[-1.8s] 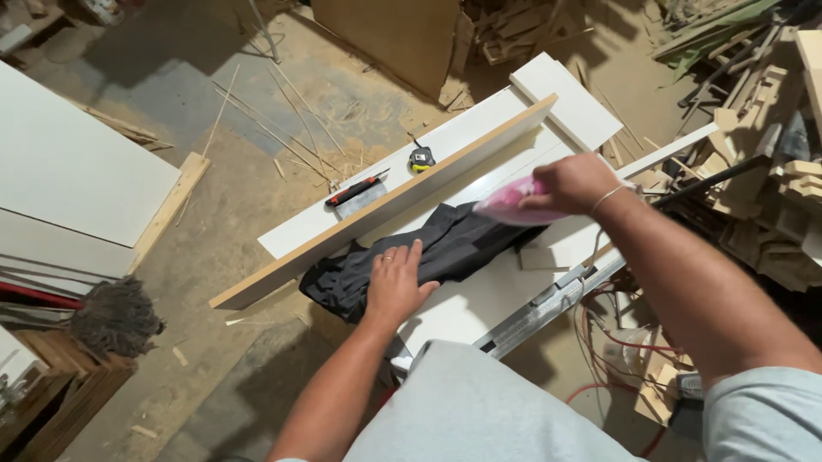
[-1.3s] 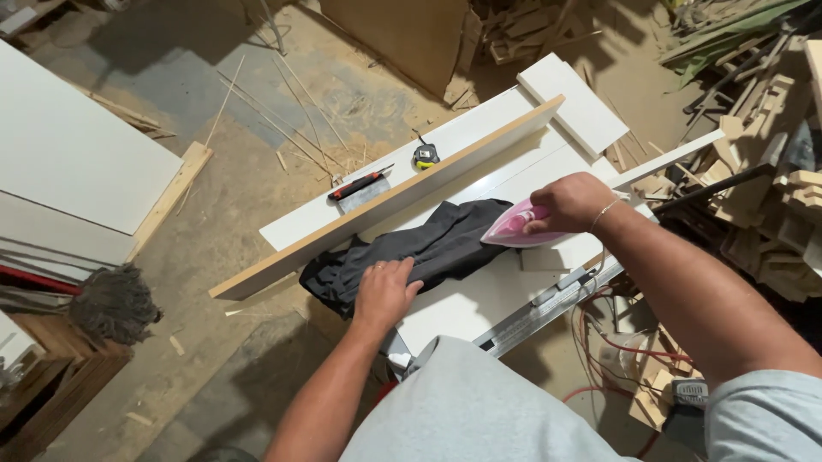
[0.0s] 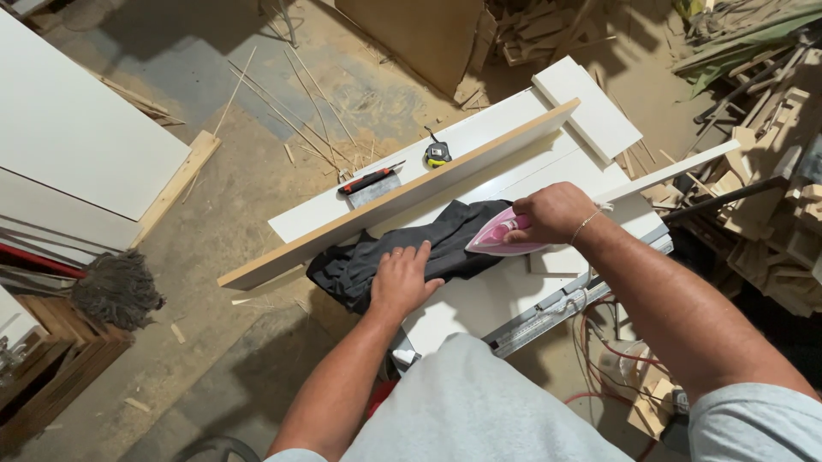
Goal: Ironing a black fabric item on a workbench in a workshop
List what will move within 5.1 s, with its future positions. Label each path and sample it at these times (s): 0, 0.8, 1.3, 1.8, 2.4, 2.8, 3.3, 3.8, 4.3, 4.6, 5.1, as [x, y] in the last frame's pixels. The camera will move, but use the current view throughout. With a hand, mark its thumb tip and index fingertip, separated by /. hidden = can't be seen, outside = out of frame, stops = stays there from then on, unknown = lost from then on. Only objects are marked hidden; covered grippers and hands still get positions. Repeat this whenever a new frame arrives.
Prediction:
pink and white clothes iron: [516, 232] [515, 231] [515, 231] [490, 244] [480, 249] [478, 247] [469, 251] [410, 273] [394, 280] [459, 253] [524, 222]
black fabric: [426, 244] [426, 244] [426, 244] [426, 244] [426, 244] [426, 244] [399, 258] [384, 254] [384, 253] [399, 258] [413, 257]
left hand: [439, 285]/[426, 244] [439, 285]/[424, 247] [439, 285]/[424, 247] [440, 285]/[424, 244] [415, 287]/[407, 273] [395, 294]/[386, 280] [383, 299]/[375, 287] [385, 302]/[381, 287] [379, 302]/[375, 292] [385, 299]/[378, 291] [385, 299]/[378, 290]
right hand: [507, 238]/[526, 220] [504, 237]/[526, 221] [505, 237]/[527, 221] [481, 251]/[501, 234] [472, 256]/[491, 238] [470, 255]/[491, 238] [461, 259]/[481, 239] [399, 283]/[420, 261] [377, 295]/[398, 274] [449, 262]/[470, 247] [518, 226]/[540, 214]

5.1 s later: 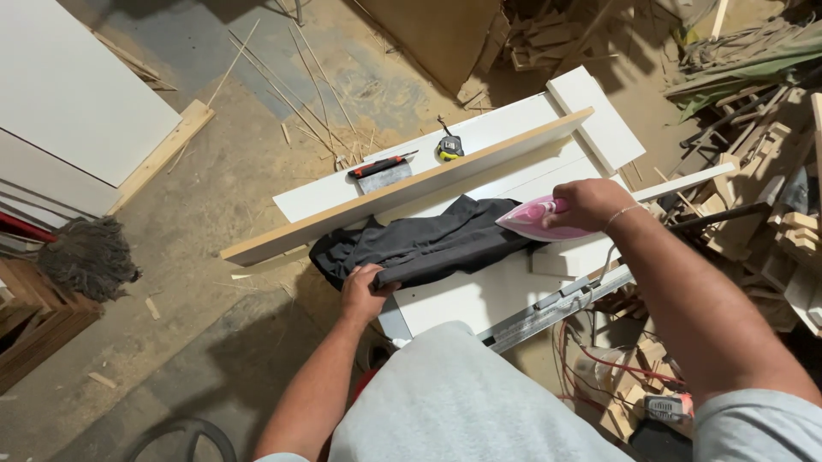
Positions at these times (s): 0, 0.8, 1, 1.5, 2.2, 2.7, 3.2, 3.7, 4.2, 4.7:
pink and white clothes iron: [546, 218] [525, 230] [515, 233] [512, 235] [501, 239] [492, 243] stops
right hand: [541, 221]/[561, 212] [516, 224]/[543, 219] [504, 228]/[530, 222] [501, 230]/[528, 225] [489, 236]/[518, 230] [478, 239]/[507, 233] stops

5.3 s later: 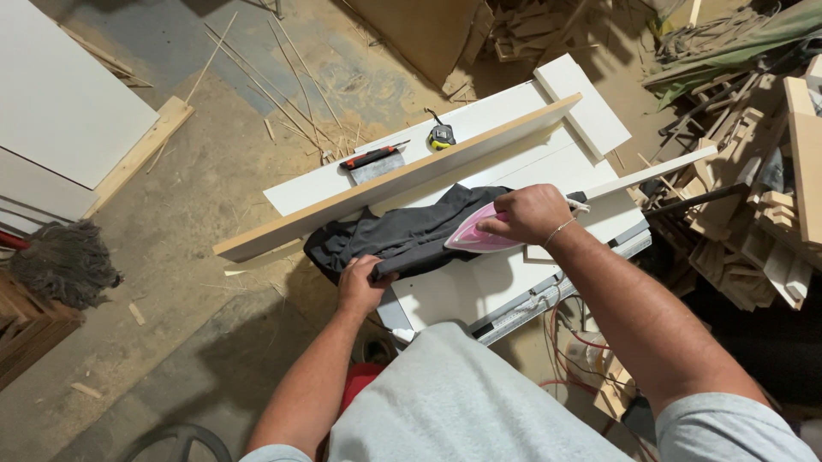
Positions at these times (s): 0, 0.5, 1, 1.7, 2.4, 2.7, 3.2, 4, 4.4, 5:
pink and white clothes iron: [492, 228] [492, 228] [492, 228] [492, 228] [491, 229] [492, 228] [492, 229] [492, 228] [491, 230] [442, 244]
black fabric: [416, 234] [416, 233] [416, 234] [416, 233] [416, 234] [417, 234] [416, 234] [416, 234] [416, 234] [400, 230]
right hand: [480, 226]/[507, 218] [479, 226]/[507, 218] [479, 226]/[507, 218] [479, 225]/[506, 218] [480, 226]/[507, 218] [479, 226]/[507, 218] [479, 226]/[507, 218] [479, 225]/[505, 219] [479, 226]/[505, 219] [428, 239]/[457, 232]

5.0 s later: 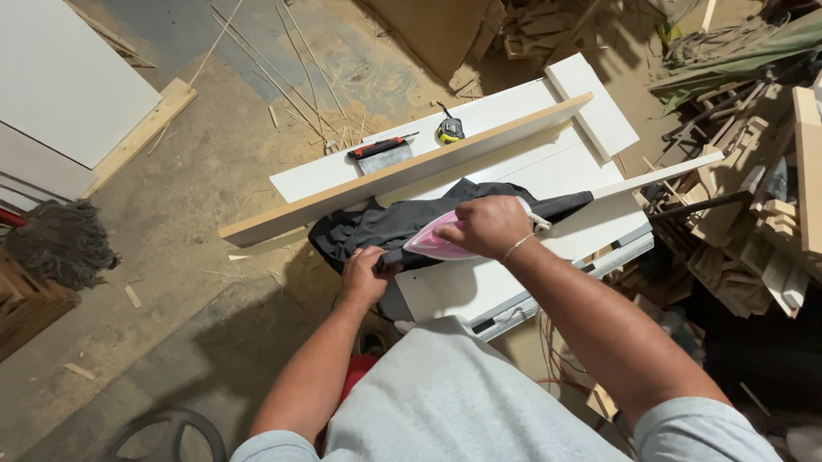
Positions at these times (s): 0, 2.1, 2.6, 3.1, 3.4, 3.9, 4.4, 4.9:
pink and white clothes iron: [452, 237] [429, 248] [432, 243] [427, 236] [430, 240] [432, 239] [443, 241] [496, 223]
black fabric: [406, 223] [410, 214] [410, 214] [410, 214] [410, 214] [410, 214] [426, 213] [422, 227]
left hand: [399, 268]/[392, 258] [517, 302]/[475, 305] [485, 391]/[475, 399] [333, 423]/[335, 419] [284, 444]/[276, 460] [381, 300]/[361, 269] [405, 270]/[400, 257] [407, 266]/[396, 257]
right hand: [439, 232]/[468, 226] [404, 243]/[437, 235] [407, 239]/[439, 232] [404, 240]/[436, 230] [406, 243]/[439, 235] [409, 250]/[436, 232] [423, 253]/[448, 238] [487, 228]/[513, 218]

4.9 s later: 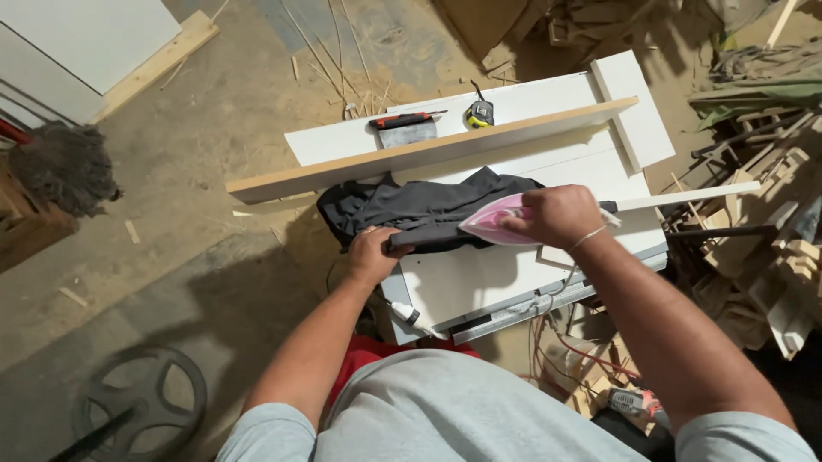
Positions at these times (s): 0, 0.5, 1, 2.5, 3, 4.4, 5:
pink and white clothes iron: [514, 219] [429, 235] [549, 215] [581, 212] [515, 224] [611, 207] [613, 204]
black fabric: [434, 210] [427, 197] [454, 213] [457, 209] [458, 202] [471, 209] [471, 209]
left hand: [412, 248]/[402, 237] [399, 250]/[390, 247] [422, 261]/[402, 212] [422, 247]/[415, 229] [422, 247]/[417, 230] [462, 243]/[460, 213] [467, 286]/[460, 262]
right hand: [503, 223]/[532, 217] [407, 239]/[437, 228] [537, 216]/[563, 213] [570, 212]/[596, 209] [499, 224]/[523, 218] [598, 204]/[609, 200] [604, 202]/[612, 198]

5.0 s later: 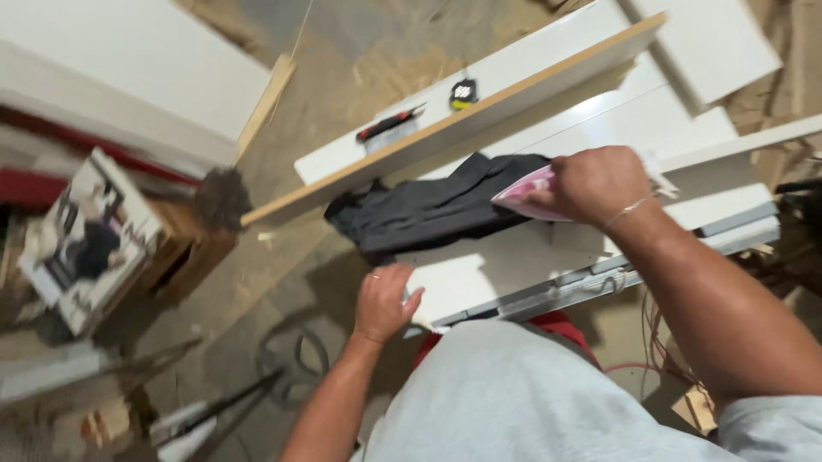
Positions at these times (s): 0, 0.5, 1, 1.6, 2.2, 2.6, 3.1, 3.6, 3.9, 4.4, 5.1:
pink and white clothes iron: [555, 193] [556, 196] [556, 197] [539, 202] [419, 233] [343, 255] [430, 236] [501, 219] [497, 213] [513, 212] [509, 216]
black fabric: [437, 209] [437, 209] [437, 209] [437, 209] [399, 214] [407, 198] [398, 219] [407, 243] [407, 243] [407, 243] [474, 208]
left hand: [422, 291]/[413, 268] [420, 326]/[421, 311] [436, 314]/[428, 282] [416, 326]/[406, 292] [382, 262]/[370, 240] [383, 251]/[377, 246] [380, 257]/[373, 245] [421, 263]/[392, 224] [461, 238]/[456, 201] [471, 235]/[475, 207] [471, 234]/[474, 204]
right hand: [533, 194]/[562, 183] [529, 196]/[575, 184] [528, 198]/[575, 184] [512, 203]/[558, 188] [396, 238]/[430, 224] [320, 266]/[351, 245] [407, 239]/[443, 229] [478, 217]/[511, 206] [451, 230]/[460, 204] [646, 181]/[643, 185] [645, 183]/[645, 195]

